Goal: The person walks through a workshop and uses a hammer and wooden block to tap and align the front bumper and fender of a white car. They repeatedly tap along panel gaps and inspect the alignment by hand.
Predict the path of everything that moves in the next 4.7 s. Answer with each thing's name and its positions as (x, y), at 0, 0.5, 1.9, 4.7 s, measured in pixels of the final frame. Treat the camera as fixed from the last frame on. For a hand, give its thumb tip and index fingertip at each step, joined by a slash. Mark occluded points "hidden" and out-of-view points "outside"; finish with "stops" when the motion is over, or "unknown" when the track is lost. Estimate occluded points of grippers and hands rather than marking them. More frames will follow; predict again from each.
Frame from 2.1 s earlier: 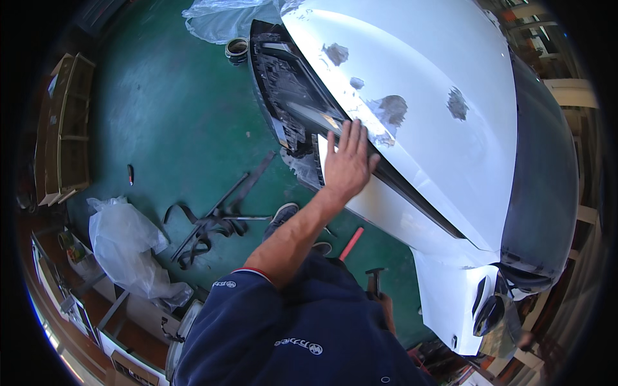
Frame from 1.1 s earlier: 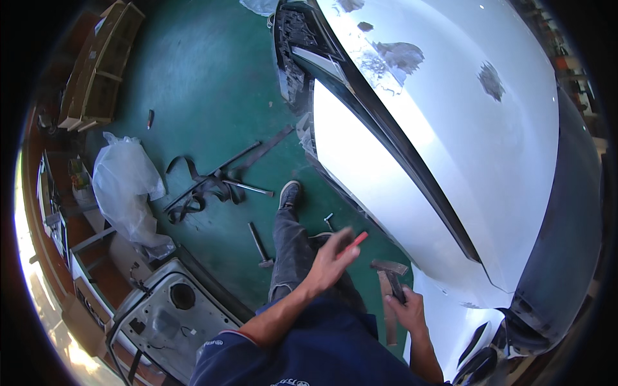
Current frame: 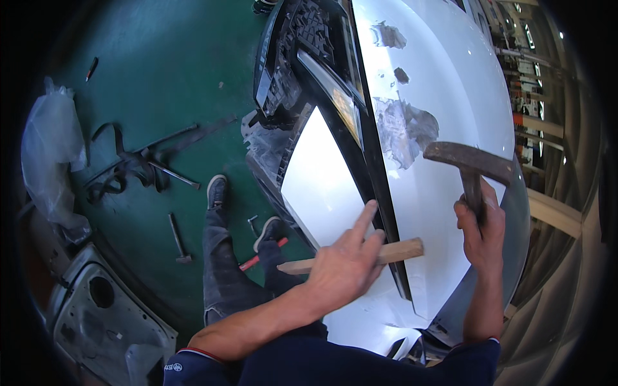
dark steel body hammer: (473, 193) (444, 158) (443, 156) (131, 142)
tapered wooden block: (352, 258) (370, 242) (367, 235) (363, 55)
left hand: (376, 263)/(374, 238) (394, 238)/(390, 231) (393, 227)/(388, 224) (335, 62)/(356, 68)
right hand: (454, 204)/(463, 179) (438, 168)/(441, 155) (445, 173)/(439, 161) (118, 117)/(114, 124)

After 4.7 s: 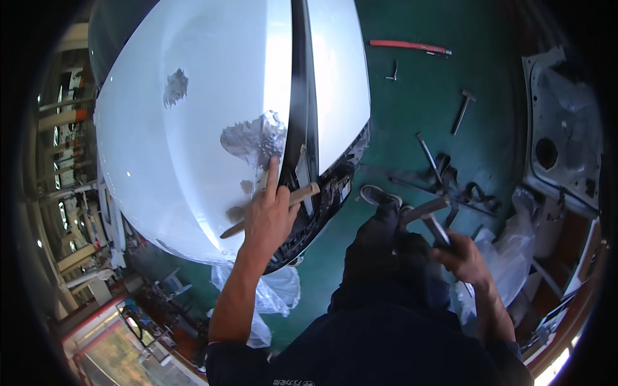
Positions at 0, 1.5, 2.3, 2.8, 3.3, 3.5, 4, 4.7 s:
dark steel body hammer: (439, 234) (406, 271) (404, 273) (402, 273) (404, 273) (408, 274) (410, 274) (416, 271)
tapered wooden block: (272, 210) (274, 215) (277, 216) (292, 169) (295, 161) (293, 153) (284, 200) (305, 248)
left hand: (294, 208)/(282, 202) (282, 226)/(267, 216) (286, 227)/(269, 218) (292, 184)/(278, 167) (294, 176)/(278, 160) (291, 171)/(278, 154) (282, 214)/(272, 200) (307, 261)/(296, 242)
right hand: (435, 255)/(440, 252) (398, 278)/(403, 282) (396, 285)/(402, 287) (394, 287)/(401, 288) (395, 287)/(402, 288) (398, 287)/(405, 288) (403, 285)/(407, 287) (407, 280)/(414, 282)

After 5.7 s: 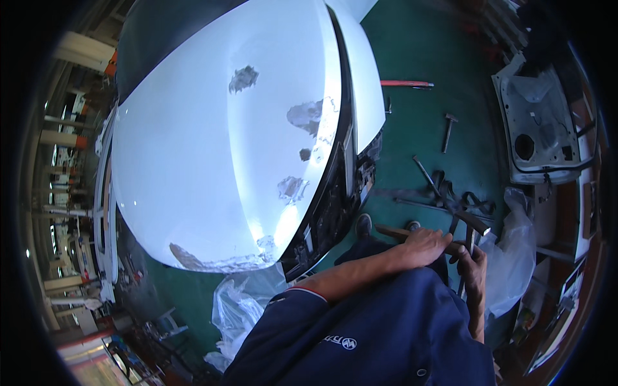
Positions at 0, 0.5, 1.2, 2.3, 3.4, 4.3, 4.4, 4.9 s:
dark steel body hammer: (469, 246) (474, 227) (471, 236) (468, 277) (456, 285) (455, 281) (454, 278) (453, 249)
tapered wooden block: (421, 239) (447, 231) (457, 245) (450, 282) (442, 293) (440, 280) (440, 278) (427, 267)
left hand: (441, 252)/(442, 240) (384, 227)/(375, 217) (319, 161)/(298, 141) (331, 99)/(308, 78) (339, 137)/(336, 108) (333, 148)/(329, 121) (329, 148)/(328, 121) (332, 137)/(329, 113)
right hand: (460, 244)/(454, 246) (468, 232)/(468, 239) (467, 244)/(472, 247) (462, 282)/(461, 288) (449, 289)/(448, 296) (448, 287)/(452, 291) (449, 284)/(452, 288) (452, 254)/(450, 257)

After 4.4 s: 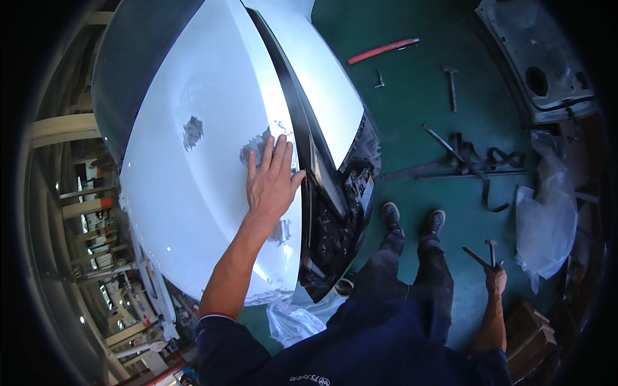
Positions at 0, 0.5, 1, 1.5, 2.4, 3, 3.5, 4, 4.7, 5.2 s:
dark steel body hammer: (492, 260) (483, 237) (330, 153) (309, 149) (300, 149) (304, 147) (303, 146) (303, 149) (415, 211) (473, 244)
tapered wooden block: (479, 260) (470, 251) stops
left hand: (301, 173)/(289, 144) (300, 160)/(286, 135) (298, 176)/(291, 150) (296, 177)/(291, 153) (294, 175)/(289, 153) (295, 175)/(289, 153) (294, 175)/(289, 154) (292, 174)/(287, 154) (281, 122)/(278, 101) (293, 176)/(286, 150)
right hand: (488, 268)/(492, 270) (482, 243)/(482, 245) (325, 174)/(339, 137) (310, 170)/(316, 135) (302, 173)/(310, 135) (304, 171)/(314, 135) (304, 169)/(315, 132) (304, 173)/(316, 136) (408, 228)/(425, 201) (470, 246)/(480, 234)

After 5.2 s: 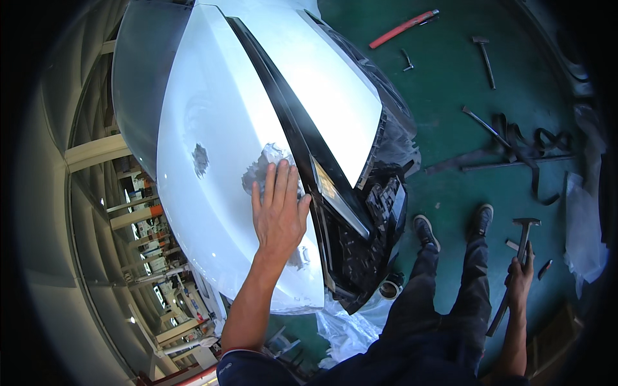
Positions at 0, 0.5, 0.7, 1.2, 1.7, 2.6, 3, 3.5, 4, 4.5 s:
dark steel body hammer: (520, 256) (508, 250) (502, 258) (508, 263) (511, 266) (515, 248) (518, 256) (512, 242) (503, 228) (460, 127)
left hand: (305, 198)/(292, 169) (299, 187)/(285, 162) (291, 157)/(277, 133) (335, 242)/(314, 212) (358, 328)/(345, 310) (387, 280)/(386, 275) (378, 280)/(380, 276) (386, 289)/(387, 285) (386, 312)/(387, 306) (382, 319)/(383, 314)
right hand: (517, 260)/(528, 243) (505, 268)/(505, 270) (498, 274)/(498, 277) (503, 279)/(502, 281) (505, 285)/(507, 292) (506, 277)/(509, 282) (510, 278)/(512, 286) (510, 264)/(513, 270) (507, 236)/(504, 244) (487, 233)/(487, 232)

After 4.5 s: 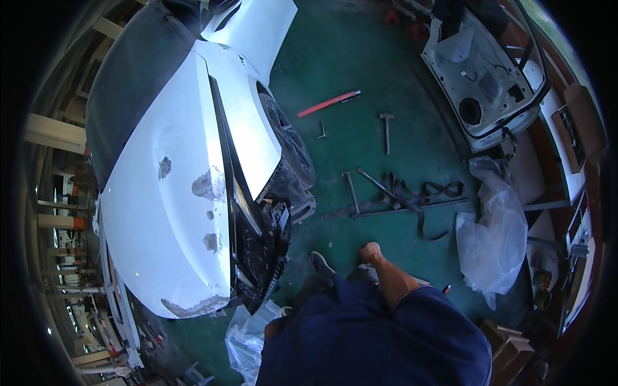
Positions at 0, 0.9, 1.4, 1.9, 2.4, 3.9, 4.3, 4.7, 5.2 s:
left hand: (280, 322)/(281, 320) (278, 311)/(283, 313) (259, 301)/(271, 301) (260, 295)/(267, 294) (267, 296)/(269, 295) (331, 326)/(329, 324) (324, 310)/(323, 312) (323, 303)/(322, 300) (240, 167)/(219, 157)
right hand: (364, 255)/(365, 255) (407, 254)/(408, 255) (411, 275)/(413, 276) (422, 273)/(425, 268) (389, 284)/(394, 280) (429, 280)/(429, 280) (410, 276)/(410, 278) (418, 268)/(419, 269) (436, 230)/(437, 233)

